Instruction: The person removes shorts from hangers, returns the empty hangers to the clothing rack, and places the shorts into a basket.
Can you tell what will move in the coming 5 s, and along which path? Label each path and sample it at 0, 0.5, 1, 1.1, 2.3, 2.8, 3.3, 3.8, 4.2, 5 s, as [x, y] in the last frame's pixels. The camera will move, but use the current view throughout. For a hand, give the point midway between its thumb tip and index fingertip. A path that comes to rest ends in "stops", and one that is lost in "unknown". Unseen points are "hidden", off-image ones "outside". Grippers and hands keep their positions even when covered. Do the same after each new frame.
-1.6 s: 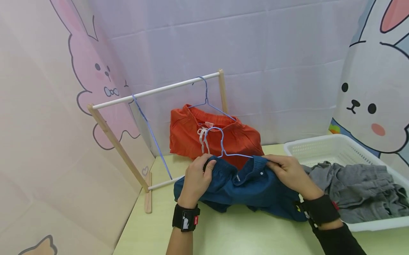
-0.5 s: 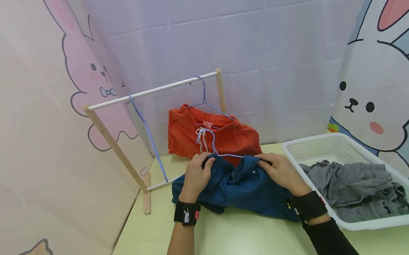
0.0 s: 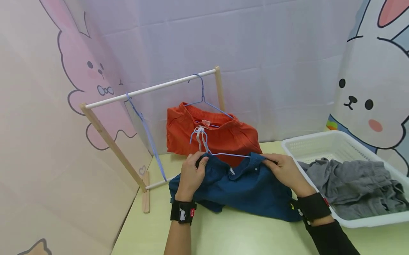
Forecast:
blue wire hanger: [212, 154] [209, 155] [211, 154] [211, 155] [214, 157] [213, 159] [219, 156] [234, 152] [243, 151] [248, 151]
left hand: [208, 156] [204, 157] [204, 157] [205, 157] [208, 159] [207, 159] [203, 161] [199, 162] stops
right hand: [261, 157] [271, 161] [272, 181] [272, 182] [250, 157] [249, 161] [257, 157] [273, 152] [282, 150] [290, 148]

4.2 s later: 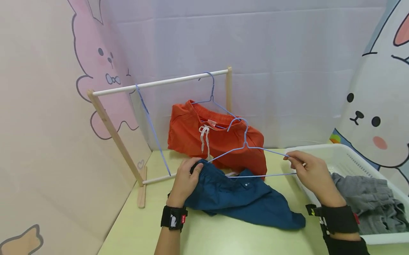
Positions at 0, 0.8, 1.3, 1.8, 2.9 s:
blue wire hanger: [247, 154] [252, 155] [260, 154] [270, 149] [231, 105]
left hand: [202, 162] [199, 163] [198, 163] [191, 161] [209, 171]
right hand: [286, 158] [295, 156] [304, 154] [318, 154] [280, 114]

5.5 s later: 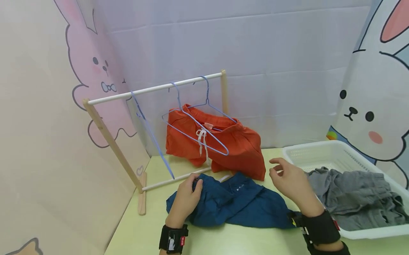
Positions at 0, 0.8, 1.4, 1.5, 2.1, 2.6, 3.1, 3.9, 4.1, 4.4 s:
dark blue shorts: [233, 203] [227, 203] [227, 201] [227, 201] [225, 200] [225, 200] [228, 199] [274, 177] [287, 165] [318, 136]
left hand: [202, 179] [189, 188] [206, 189] [209, 190] [220, 202] [221, 204] [226, 204] [257, 171] [271, 160] [298, 138]
right hand: [269, 165] [252, 191] [237, 194] [234, 195] [224, 201] [224, 200] [230, 200] [276, 173] [291, 161] [323, 138]

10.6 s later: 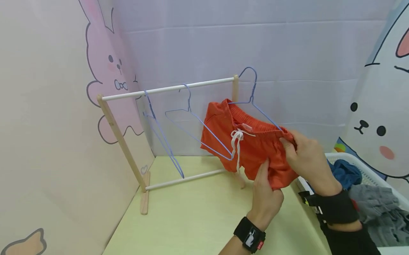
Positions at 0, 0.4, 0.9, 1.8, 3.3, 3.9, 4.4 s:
orange drawstring shorts: [251, 147] [279, 163] [300, 182] [310, 212] [258, 207] [256, 202] [251, 199]
blue wire hanger: [252, 110] [274, 117] [290, 135] [292, 166] [249, 160] [242, 155] [238, 156]
left hand: [274, 170] [282, 184] [242, 164] [246, 177] [212, 174] [221, 162] [229, 163]
right hand: [282, 138] [313, 145] [343, 160] [357, 185] [293, 169] [283, 167] [277, 169]

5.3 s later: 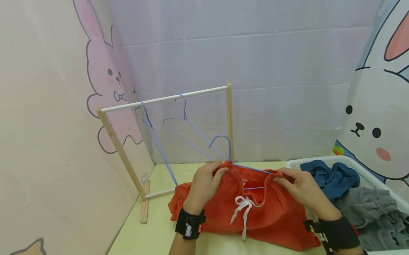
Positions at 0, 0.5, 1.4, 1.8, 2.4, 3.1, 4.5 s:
orange drawstring shorts: [245, 205] [242, 207] [241, 209] [242, 208] [240, 211] [239, 210] [237, 216]
blue wire hanger: [233, 164] [231, 168] [232, 170] [230, 169] [231, 170] [235, 171] [245, 176]
left hand: [227, 170] [225, 173] [225, 176] [224, 175] [226, 176] [229, 177] [228, 180]
right hand: [273, 177] [284, 178] [297, 186] [299, 192] [295, 206] [286, 171] [285, 182]

